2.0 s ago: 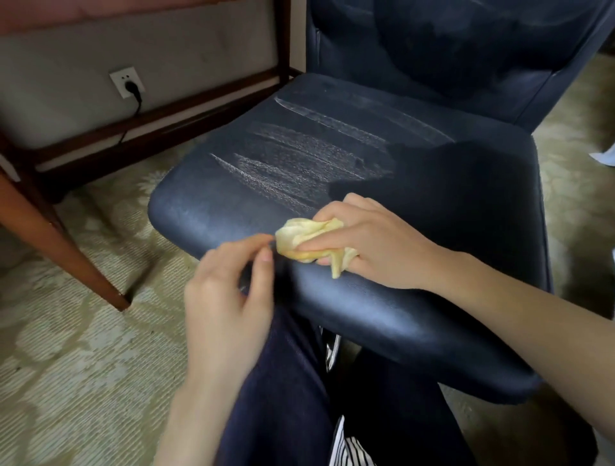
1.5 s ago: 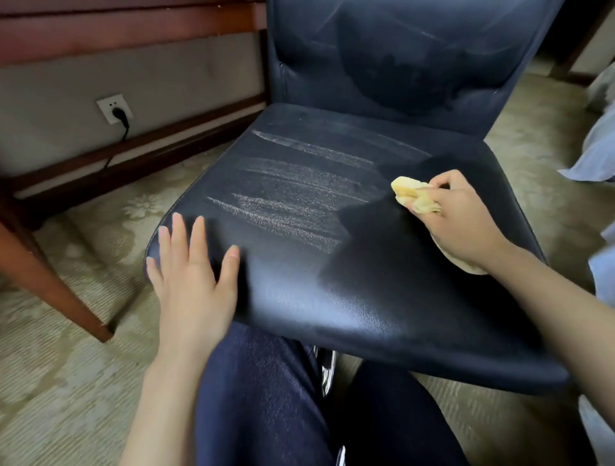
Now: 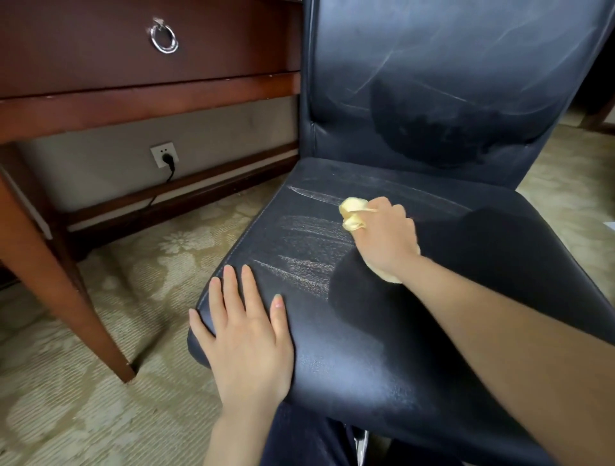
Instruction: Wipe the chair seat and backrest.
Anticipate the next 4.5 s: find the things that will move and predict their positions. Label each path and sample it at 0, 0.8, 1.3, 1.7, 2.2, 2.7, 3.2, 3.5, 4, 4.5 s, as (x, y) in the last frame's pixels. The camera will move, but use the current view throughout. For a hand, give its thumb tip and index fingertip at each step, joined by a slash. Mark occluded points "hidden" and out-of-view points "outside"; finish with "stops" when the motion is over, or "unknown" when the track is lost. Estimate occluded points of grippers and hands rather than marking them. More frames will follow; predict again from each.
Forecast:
yellow cleaning cloth: (357, 216) (406, 299) (331, 213) (250, 252) (318, 364) (258, 226) (201, 343) (283, 402) (421, 334) (273, 321)
left hand: (275, 300)/(245, 275) (250, 303)/(234, 264) (247, 319)/(208, 274) (242, 317)/(209, 276) (212, 318)/(210, 282) (206, 336)/(201, 298) (151, 374)/(164, 347) (197, 349)/(202, 309) (243, 366)/(248, 317) (219, 370)/(250, 315)
right hand: (357, 219)/(360, 207) (415, 315)/(384, 295) (329, 216)/(324, 212) (261, 264)/(231, 251) (345, 372)/(300, 372) (255, 232)/(248, 228) (219, 360)/(196, 345) (274, 407)/(238, 407) (426, 365)/(414, 324) (280, 350)/(269, 307)

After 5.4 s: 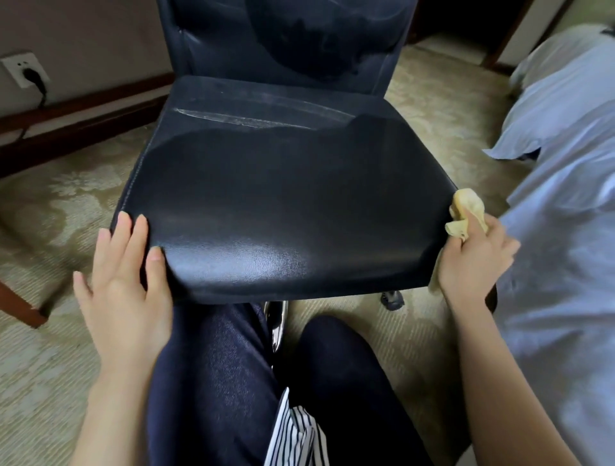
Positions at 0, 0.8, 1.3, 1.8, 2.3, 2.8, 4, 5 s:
yellow cleaning cloth: (465, 217) (176, 286) (277, 266) (254, 255) (157, 248) (242, 283) (179, 161) (156, 149)
black leather swivel chair: (283, 149) (283, 149) (283, 149) (283, 149) (283, 149) (290, 145) (282, 140) (274, 128)
left hand: (148, 252)/(137, 218) (114, 247)/(135, 217) (109, 235)/(125, 207) (102, 226)/(126, 207) (101, 217)/(127, 210) (139, 244)/(144, 223) (142, 177)/(133, 170) (141, 175)/(149, 170)
right hand: (464, 240)/(469, 209) (175, 286)/(162, 292) (272, 308)/(279, 296) (226, 307)/(248, 302) (165, 302)/(173, 302) (252, 262)/(228, 282) (198, 163)/(159, 163) (181, 149)/(141, 149)

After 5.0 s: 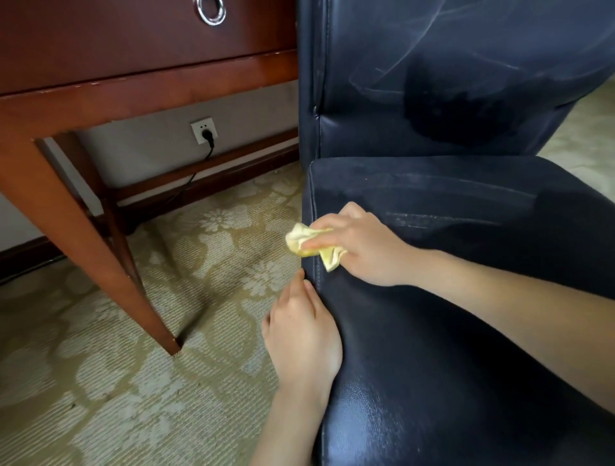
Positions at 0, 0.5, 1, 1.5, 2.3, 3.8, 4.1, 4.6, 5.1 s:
yellow cleaning cloth: (315, 243) (417, 257) (372, 197) (415, 263) (413, 179) (366, 182) (375, 224) (477, 187) (405, 156)
black leather swivel chair: (447, 226) (444, 215) (449, 224) (442, 222) (438, 207) stops
left hand: (303, 281)/(306, 267) (304, 283)/(304, 270) (302, 285)/(306, 271) (342, 235)/(320, 212) (354, 218)/(327, 193) (348, 220)/(325, 193) (346, 218)/(326, 196) (343, 220)/(330, 201) (340, 221)/(332, 197)
right hand: (339, 244)/(301, 242) (447, 264)/(396, 256) (385, 213)/(359, 188) (462, 272)/(409, 253) (418, 196)/(399, 175) (364, 193)/(364, 183) (393, 233)/(370, 225) (492, 193)/(472, 189) (414, 173)/(406, 160)

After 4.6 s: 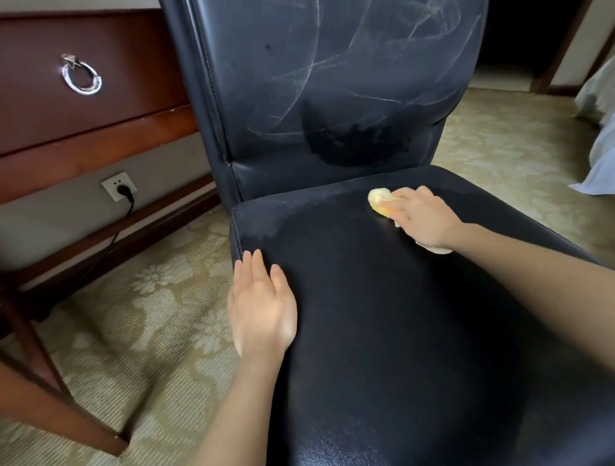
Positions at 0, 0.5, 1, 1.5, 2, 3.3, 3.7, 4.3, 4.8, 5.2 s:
yellow cleaning cloth: (386, 204) (320, 186) (277, 247) (357, 196) (266, 191) (302, 189) (236, 203) (323, 215) (449, 179) (385, 172)
left hand: (268, 265)/(253, 247) (265, 267)/(254, 242) (265, 266)/(237, 244) (263, 267)/(235, 246) (264, 264)/(234, 240) (262, 262)/(235, 243) (260, 261)/(236, 242) (284, 258)/(257, 228) (313, 216)/(291, 193) (314, 211)/(282, 187)
right hand: (398, 208)/(383, 206) (331, 200)/(323, 189) (297, 253)/(270, 252) (369, 200)/(351, 194) (279, 195)/(274, 183) (309, 192)/(304, 188) (250, 207)/(232, 200) (341, 217)/(318, 213) (454, 181)/(441, 179) (386, 177)/(388, 174)

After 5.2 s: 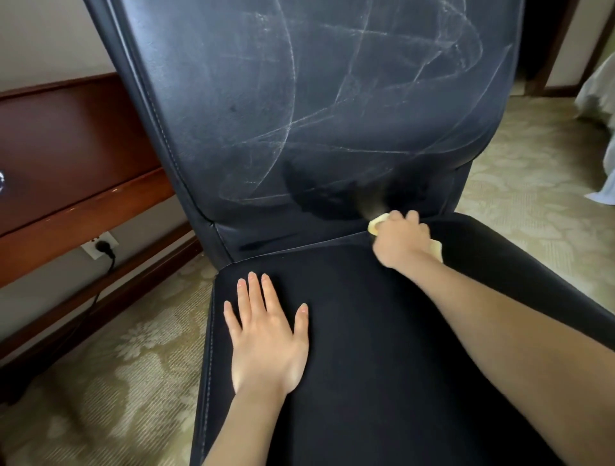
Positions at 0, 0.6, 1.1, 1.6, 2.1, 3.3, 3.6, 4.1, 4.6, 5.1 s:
yellow cleaning cloth: (382, 226) (253, 259) (384, 228) (490, 233) (613, 289) outside outside outside outside outside
black leather swivel chair: (351, 279) (351, 279) (357, 275) (394, 275) (441, 289) (499, 356) (509, 364) (529, 390) (529, 390) outside
left hand: (296, 299)/(255, 268) (295, 301)/(250, 267) (293, 292)/(255, 257) (309, 269)/(303, 225) (541, 371)/(519, 298) outside/(569, 430) outside/(563, 423) outside/(548, 429) outside/(552, 446) outside
right hand: (384, 234)/(386, 226) (259, 265)/(245, 253) (407, 235)/(385, 224) (508, 235)/(481, 229) outside/(606, 295) outside outside outside outside outside

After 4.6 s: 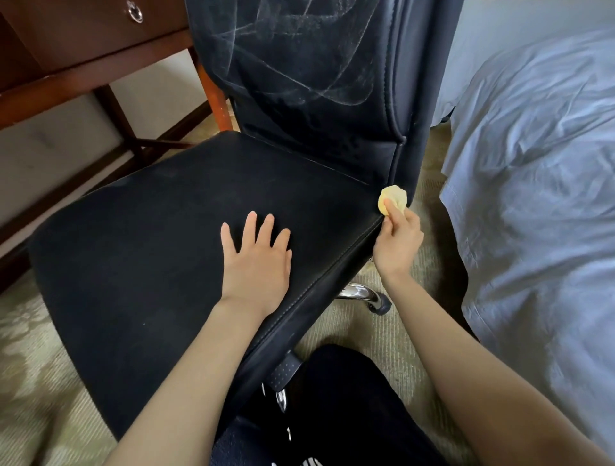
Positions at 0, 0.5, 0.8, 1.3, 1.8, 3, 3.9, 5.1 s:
yellow cleaning cloth: (392, 201) (270, 317) (239, 395) (352, 252) (254, 387) (321, 256) (304, 282) (285, 390)
black leather swivel chair: (269, 197) (265, 215) (273, 219) (270, 224) (261, 221) (226, 223) (220, 225) (216, 239)
left hand: (286, 246)/(284, 221) (181, 317)/(182, 285) (158, 324)/(162, 293) (169, 321)/(168, 291) (184, 321)/(184, 293) (212, 299)/(212, 267) (173, 368)/(154, 340) (198, 358)/(186, 317)
right hand: (393, 221)/(390, 201) (278, 337)/(253, 316) (241, 394)/(222, 395) (345, 274)/(343, 250) (258, 404)/(243, 381) (325, 272)/(326, 258) (324, 299)/(303, 284) (285, 395)/(262, 397)

